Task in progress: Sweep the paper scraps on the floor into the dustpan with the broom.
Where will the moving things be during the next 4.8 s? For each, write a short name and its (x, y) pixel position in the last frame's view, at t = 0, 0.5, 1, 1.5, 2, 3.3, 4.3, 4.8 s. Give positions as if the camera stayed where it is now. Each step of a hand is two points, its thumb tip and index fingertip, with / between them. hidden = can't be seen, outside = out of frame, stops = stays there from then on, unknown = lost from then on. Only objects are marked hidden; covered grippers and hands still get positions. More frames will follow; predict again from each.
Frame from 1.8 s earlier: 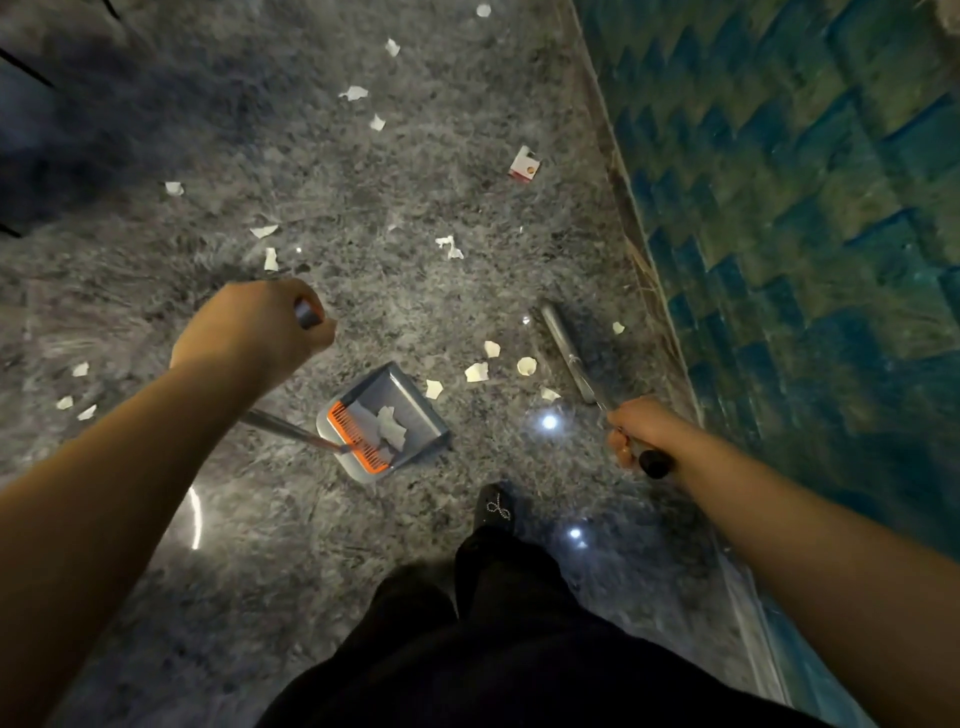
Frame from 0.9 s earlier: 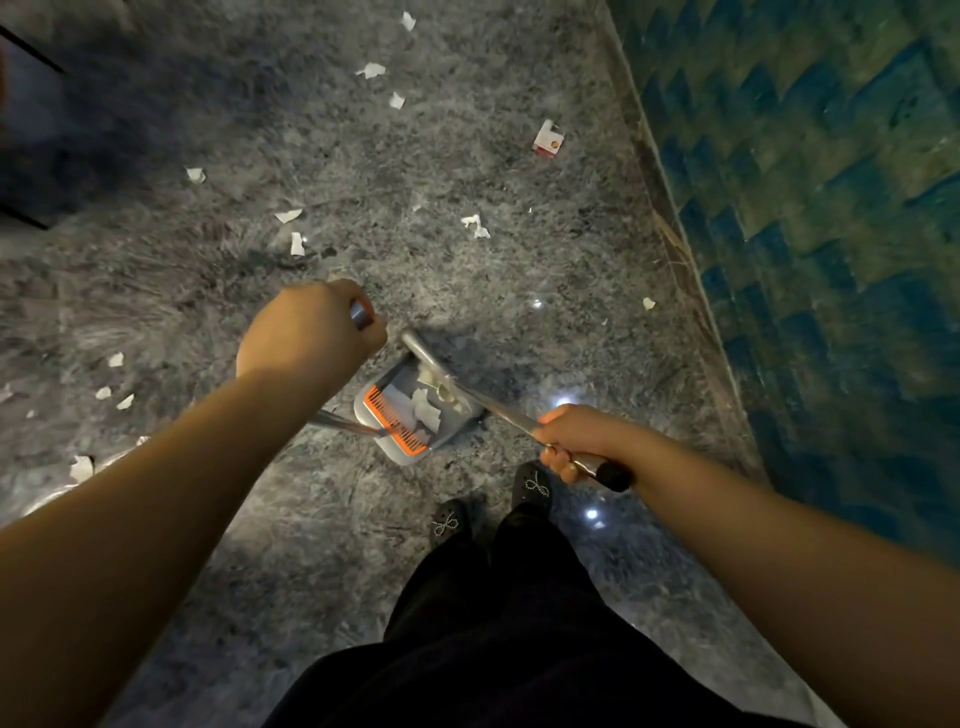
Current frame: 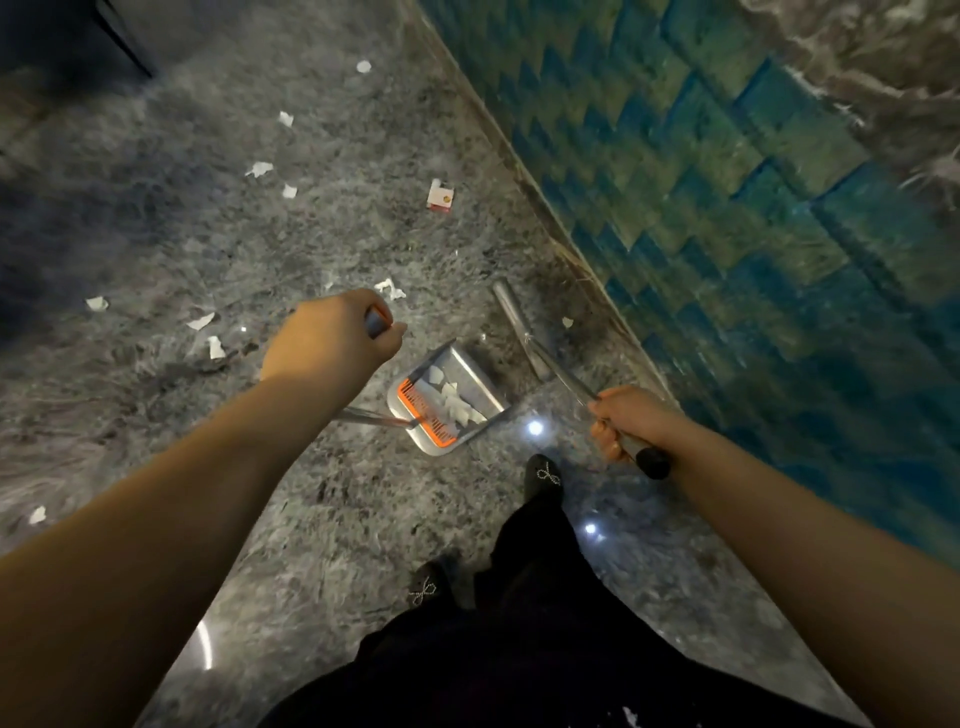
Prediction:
gray dustpan with orange comb: (447, 399) (536, 297) (548, 273) (471, 283) (298, 263) (232, 167) (281, 31) outside
gray broom with metal handle: (552, 363) (640, 271) (610, 281) (520, 291) (414, 229) (303, 181) (379, 37) (432, 7)
left hand: (401, 323)/(383, 327) (517, 216)/(501, 216) (514, 206)/(498, 207) (413, 210)/(400, 216) (205, 200)/(195, 209) (153, 114)/(141, 123) outside outside
right hand: (590, 410)/(591, 410) (676, 311)/(680, 310) (649, 317)/(648, 319) (578, 324)/(574, 317) (463, 263)/(455, 255) (360, 183)/(349, 177) (411, 64)/(406, 55) (462, 31)/(457, 24)

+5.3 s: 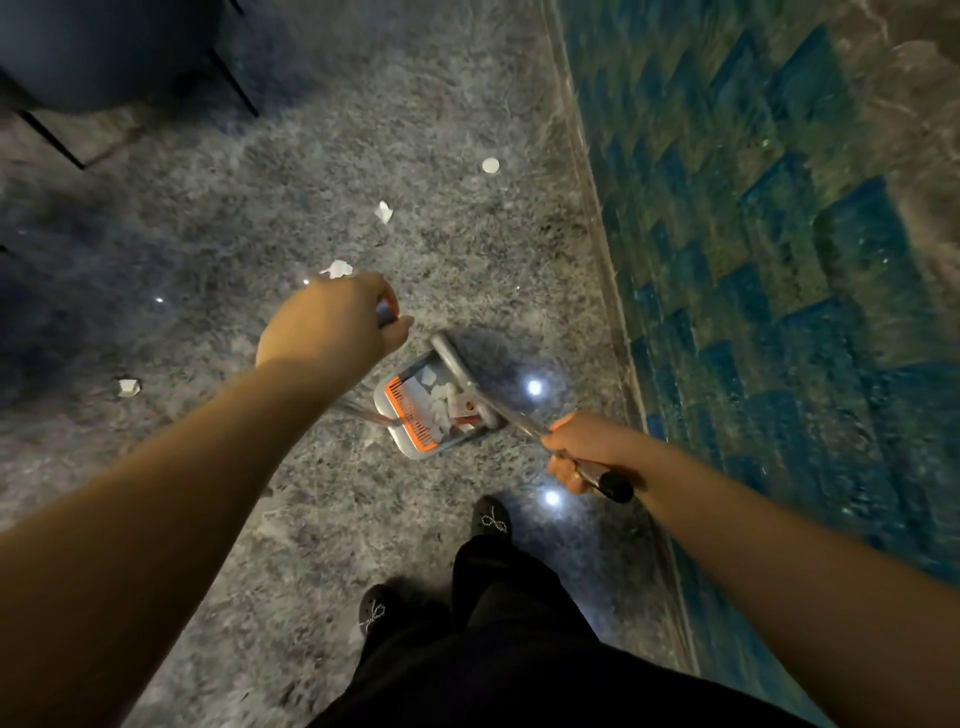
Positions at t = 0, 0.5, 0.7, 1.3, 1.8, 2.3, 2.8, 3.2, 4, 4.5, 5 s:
gray dustpan with orange comb: (434, 405) (304, 455) (174, 522) outside outside outside outside outside outside outside outside
gray broom with metal handle: (495, 405) (394, 424) (292, 460) (8, 566) (6, 520) outside outside outside outside outside outside
small red and white box: (465, 410) (409, 420) (364, 438) (206, 554) (198, 582) (192, 581) (152, 541) (98, 485) (98, 457) (96, 463) (125, 423)
left hand: (407, 315)/(388, 312) (205, 406)/(192, 409) (62, 481)/(44, 490) outside outside outside outside outside outside outside outside
right hand: (549, 446)/(543, 448) (457, 469)/(446, 468) (359, 496)/(346, 495) (90, 568)/(72, 563) (65, 513)/(58, 521) outside/(15, 565) outside outside outside outside outside

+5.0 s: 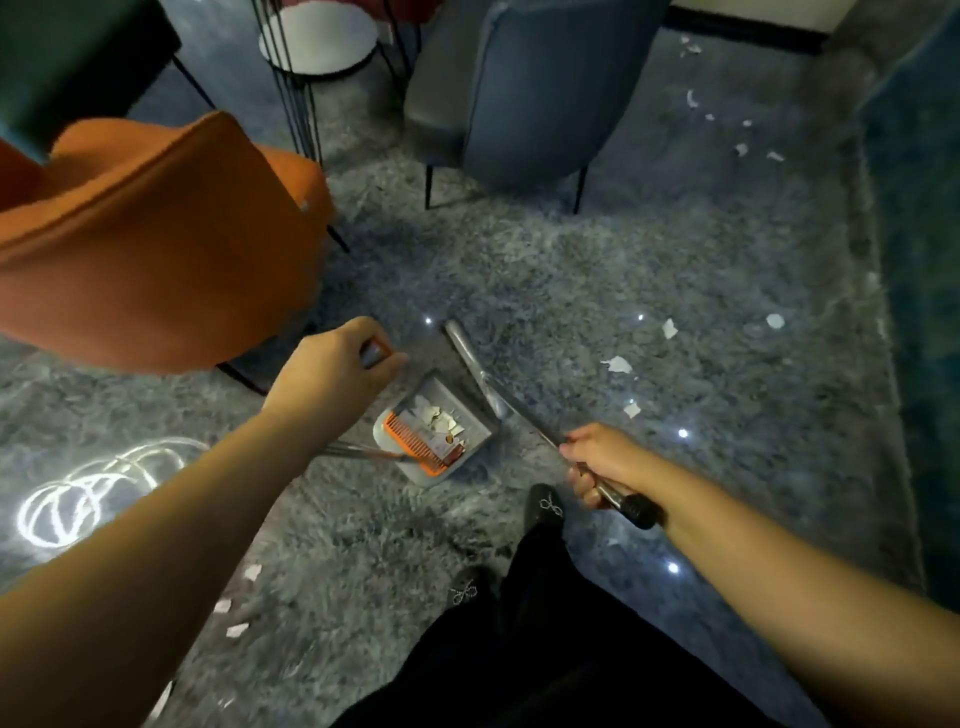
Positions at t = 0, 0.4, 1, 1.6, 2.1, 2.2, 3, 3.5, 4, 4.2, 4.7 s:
gray dustpan with orange comb: (434, 429) (613, 395) (743, 332) (769, 318) (773, 305) (776, 291) (822, 190) (839, 167) (877, 143) (905, 131) outside
gray broom with metal handle: (510, 401) (670, 390) (808, 350) (770, 354) (801, 327) (810, 314) (861, 239) (836, 224) (899, 187) (934, 179) outside
small red and white box: (449, 446) (623, 413) (751, 348) (777, 333) (781, 323) (784, 308) (827, 203) (848, 180) (881, 156) (909, 144) outside
left hand: (404, 354)/(384, 356) (582, 312)/(567, 307) (740, 252)/(729, 250) (768, 232)/(754, 231) (758, 220)/(748, 218) (761, 208)/(751, 205) (840, 130)/(830, 123) (841, 117)/(830, 113) (877, 85)/(866, 81) (910, 73)/(897, 70) outside
right hand: (561, 454)/(554, 446) (702, 448)/(703, 450) (842, 394)/(851, 388) (822, 394)/(820, 392) (852, 376)/(853, 374) (854, 363)/(861, 359) (882, 283)/(895, 274) (871, 256)/(875, 252) (930, 232)/(945, 219) (957, 220)/(959, 212) outside

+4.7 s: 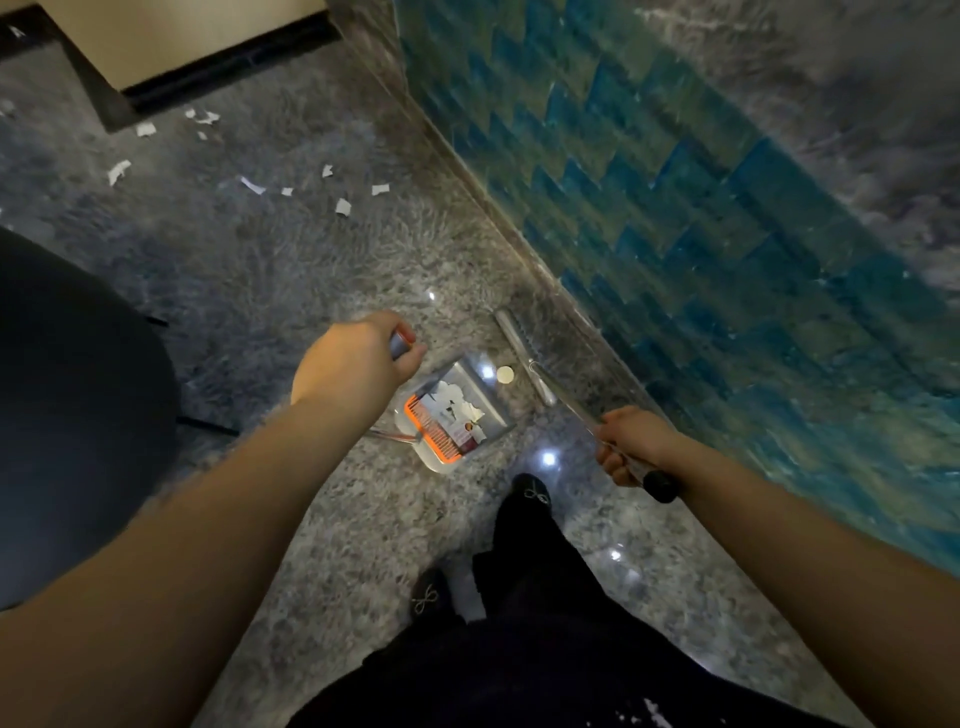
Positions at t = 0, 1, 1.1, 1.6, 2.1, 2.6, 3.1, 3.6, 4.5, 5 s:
gray dustpan with orange comb: (451, 414) (502, 329) (497, 316) (369, 189) (214, 101) (175, 19) outside outside outside outside
gray broom with metal handle: (552, 384) (550, 331) (544, 311) (452, 187) (344, 111) (306, 33) outside (218, 41) outside outside
small red and white box: (466, 434) (518, 343) (514, 330) (387, 202) (234, 112) (192, 27) outside outside outside outside
left hand: (420, 344)/(401, 342) (442, 257)/(425, 256) (430, 251)/(415, 248) (292, 143)/(274, 141) (132, 51)/(121, 59) outside outside outside outside outside
right hand: (602, 438)/(594, 429) (616, 357)/(603, 353) (611, 343)/(599, 340) (503, 222)/(500, 213) (395, 143)/(387, 135) (342, 51)/(338, 48) (320, 17)/(310, 2) (258, 51)/(250, 41) outside outside

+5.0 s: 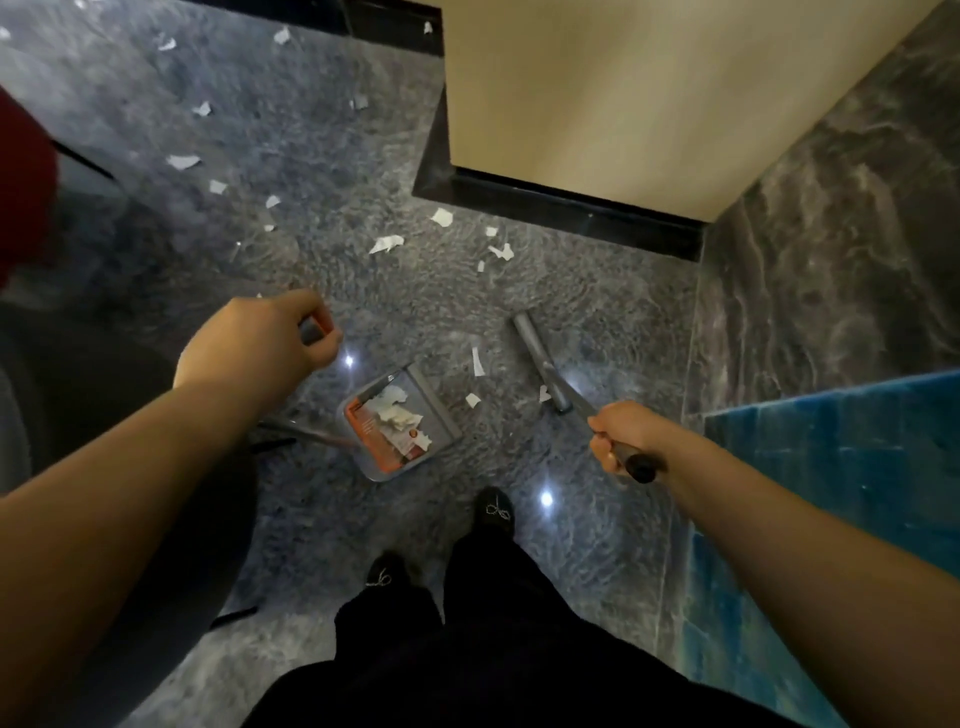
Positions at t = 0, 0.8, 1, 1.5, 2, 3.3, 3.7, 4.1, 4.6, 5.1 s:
gray dustpan with orange comb: (398, 422) (363, 413) (354, 380) (360, 238) (410, 115) (346, 139) (303, 130) (294, 108) (273, 110) (246, 131)
gray broom with metal handle: (564, 386) (449, 398) (450, 354) (495, 227) (544, 130) (463, 129) (454, 95) (427, 82) (351, 130) (330, 142)
white paper scrap: (442, 218) (442, 218) (442, 218) (442, 218) (442, 218) (442, 218) (442, 218) (442, 218) (378, 292) hidden
left hand: (338, 336)/(321, 338) (284, 342)/(268, 343) (280, 312)/(264, 315) (294, 167)/(279, 167) (376, 51)/(362, 51) (269, 70)/(253, 71) (214, 71)/(199, 80) (185, 58)/(173, 72) (184, 62)/(171, 73) (163, 83)/(155, 93)
right hand: (592, 426)/(591, 431) (503, 420)/(495, 413) (502, 387)/(501, 381) (536, 273)/(528, 270) (581, 159)/(582, 153) (510, 154)/(509, 147) (497, 110)/(494, 108) (464, 92)/(462, 94) (400, 121)/(393, 119) (380, 119)/(379, 129)

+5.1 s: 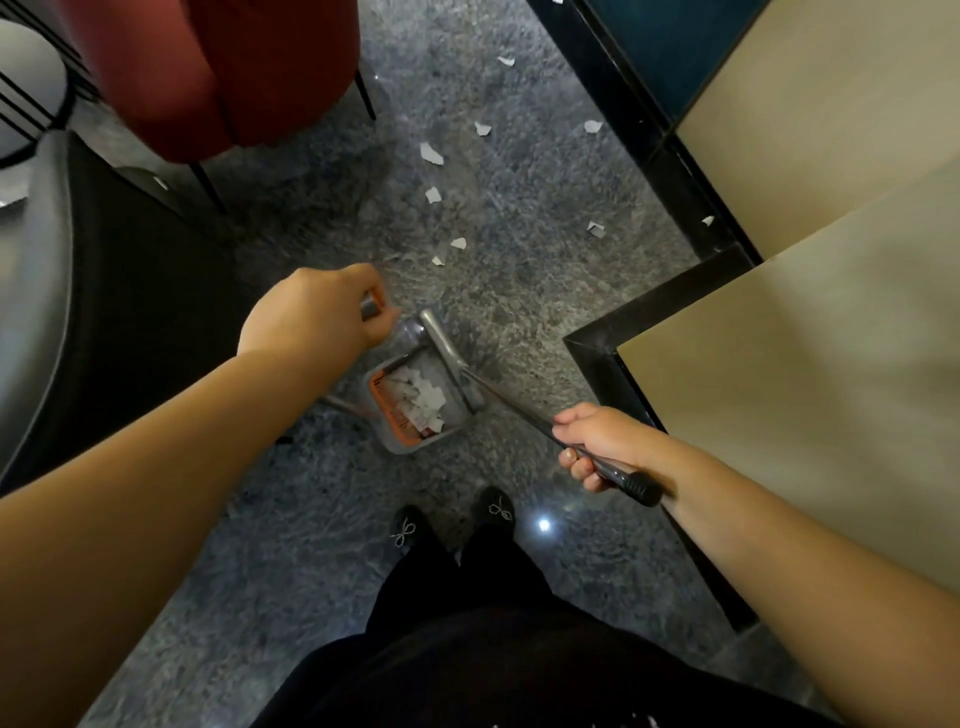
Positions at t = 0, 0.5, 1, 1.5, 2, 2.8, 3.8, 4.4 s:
gray dustpan with orange comb: (415, 396) (331, 408) (320, 301) (337, 237) (320, 257) (327, 261) (393, 37) (381, 17)
gray broom with metal handle: (498, 393) (494, 327) (489, 218) (476, 186) (413, 247) (421, 262) (485, 46) (460, 66)
left hand: (390, 305)/(374, 308) (247, 293)/(231, 304) (247, 208)/(227, 219) (265, 138)/(245, 149) (250, 170)/(231, 182) (249, 171)/(233, 183) outside outside
right hand: (553, 430)/(549, 417) (537, 369)/(544, 354) (533, 246)/(529, 244) (514, 197)/(511, 206) (464, 255)/(463, 259) (475, 278)/(473, 277) (518, 57)/(511, 65) (489, 77)/(489, 91)

